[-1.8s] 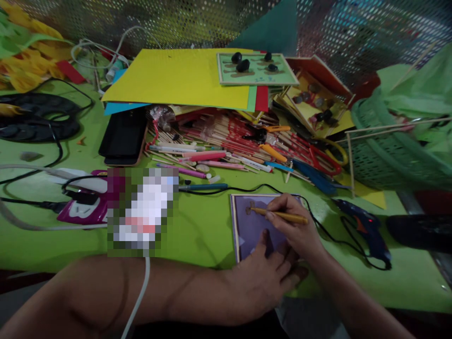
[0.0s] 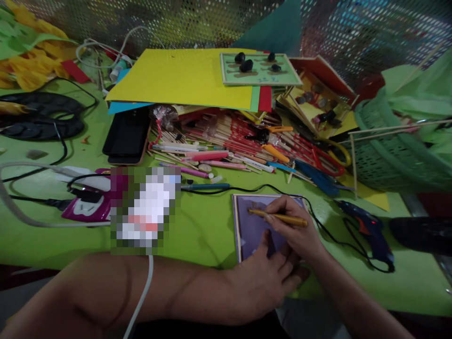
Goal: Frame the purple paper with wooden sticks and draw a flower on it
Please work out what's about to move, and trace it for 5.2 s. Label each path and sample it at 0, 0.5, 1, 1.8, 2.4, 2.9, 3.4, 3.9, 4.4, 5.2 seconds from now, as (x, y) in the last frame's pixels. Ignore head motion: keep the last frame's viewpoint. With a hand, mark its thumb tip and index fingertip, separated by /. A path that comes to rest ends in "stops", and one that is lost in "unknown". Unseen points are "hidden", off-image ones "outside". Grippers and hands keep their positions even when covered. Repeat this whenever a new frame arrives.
yellow marker pen: (278, 218) (302, 209) (312, 206) (285, 215) (283, 215) (283, 215) (283, 216) (288, 221) (292, 224) (283, 215)
left hand: (285, 285)/(305, 269) (288, 287)/(305, 269) (293, 306)/(307, 266) (292, 301)/(308, 279) (288, 292)/(307, 277) (288, 290)/(307, 278) stops
right hand: (266, 215)/(270, 214) (289, 205)/(294, 205) (303, 203)/(303, 198) (272, 213)/(276, 212) (270, 213)/(274, 214) (270, 213)/(274, 214) (271, 213)/(274, 215) (274, 219)/(280, 221) (277, 223)/(286, 226) (270, 213)/(274, 214)

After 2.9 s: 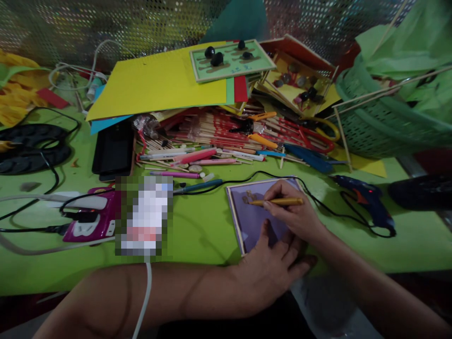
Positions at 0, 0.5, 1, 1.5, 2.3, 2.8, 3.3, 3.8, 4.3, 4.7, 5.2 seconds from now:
yellow marker pen: (277, 202) (278, 202) (283, 206) (286, 208) (277, 202) (275, 202) (277, 203) (280, 207) (284, 210) (286, 206) (277, 202)
right hand: (264, 201)/(268, 202) (265, 202)/(269, 203) (269, 207)/(275, 207) (272, 210)/(281, 212) (264, 202)/(269, 202) (261, 202)/(266, 202) (264, 203)/(269, 205) (267, 207)/(272, 208) (269, 211)/(281, 213) (272, 204)/(278, 207) (263, 202)/(268, 202)

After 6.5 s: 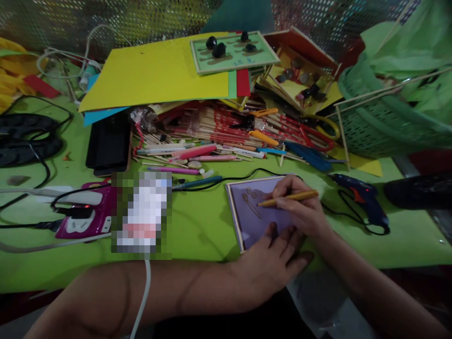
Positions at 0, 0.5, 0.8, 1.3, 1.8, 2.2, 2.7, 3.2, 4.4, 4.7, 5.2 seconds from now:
yellow marker pen: (287, 199) (282, 195) (280, 196) (278, 196) (277, 196) (277, 196) (277, 196) (278, 198) (286, 206) (285, 198) (284, 197)
right hand: (275, 197)/(278, 198) (268, 194)/(268, 192) (267, 196)/(271, 194) (266, 196)/(269, 194) (264, 197)/(268, 195) (264, 196)/(268, 195) (264, 196)/(268, 195) (266, 199)/(270, 199) (272, 208)/(277, 210) (271, 198)/(275, 198) (270, 197)/(275, 198)

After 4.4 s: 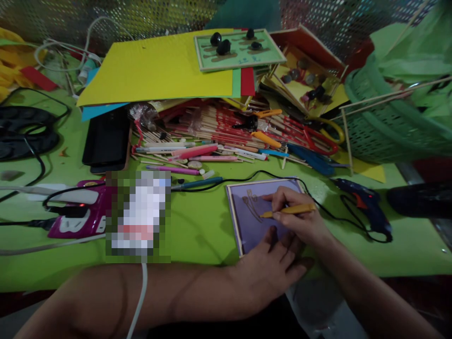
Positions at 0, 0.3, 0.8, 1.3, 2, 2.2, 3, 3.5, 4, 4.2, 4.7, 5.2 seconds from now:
yellow marker pen: (288, 211) (287, 202) (286, 201) (285, 202) (287, 206) (287, 207) (289, 204) (287, 205) (290, 204) (293, 195) (292, 200) (290, 200)
right hand: (273, 212)/(278, 214) (273, 202)/(277, 202) (272, 200)/(277, 201) (270, 201)/(274, 202) (271, 206)/(277, 209) (272, 209)/(278, 211) (274, 204)/(278, 205) (273, 206)/(277, 209) (275, 205)/(279, 203) (279, 195)/(280, 190) (276, 198)/(282, 197) (274, 199)/(281, 200)

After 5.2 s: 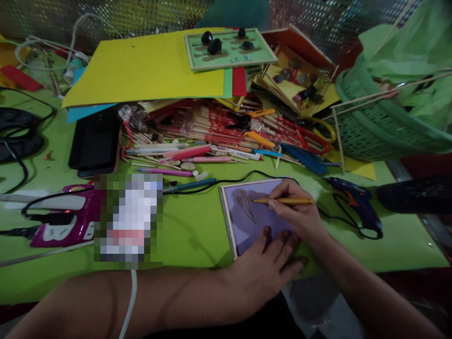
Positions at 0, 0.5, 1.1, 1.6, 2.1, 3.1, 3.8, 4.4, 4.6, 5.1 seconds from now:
yellow marker pen: (283, 201) (282, 201) (280, 201) (282, 207) (283, 211) (282, 199) (283, 206) (284, 211) stops
right hand: (268, 200)/(275, 200) (267, 200)/(273, 201) (266, 201)/(272, 202) (267, 206)/(273, 208) (268, 212)/(277, 215) (267, 198)/(273, 199) (269, 205)/(275, 207) (269, 212)/(277, 215) stops

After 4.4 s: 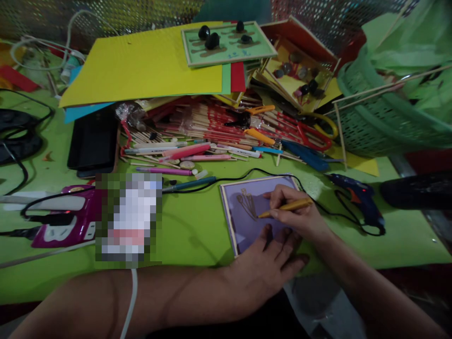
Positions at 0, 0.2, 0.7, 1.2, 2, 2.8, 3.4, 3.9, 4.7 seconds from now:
yellow marker pen: (285, 209) (287, 206) (285, 208) (290, 198) (292, 202) (302, 193) (290, 202) (282, 210) (281, 212)
right hand: (269, 210)/(278, 213) (270, 209)/(279, 211) (268, 209)/(278, 212) (276, 200)/(278, 191) (281, 202)/(281, 195) (300, 193)/(297, 187) (282, 202)/(278, 197) (267, 209)/(271, 208) (268, 211)/(271, 211)

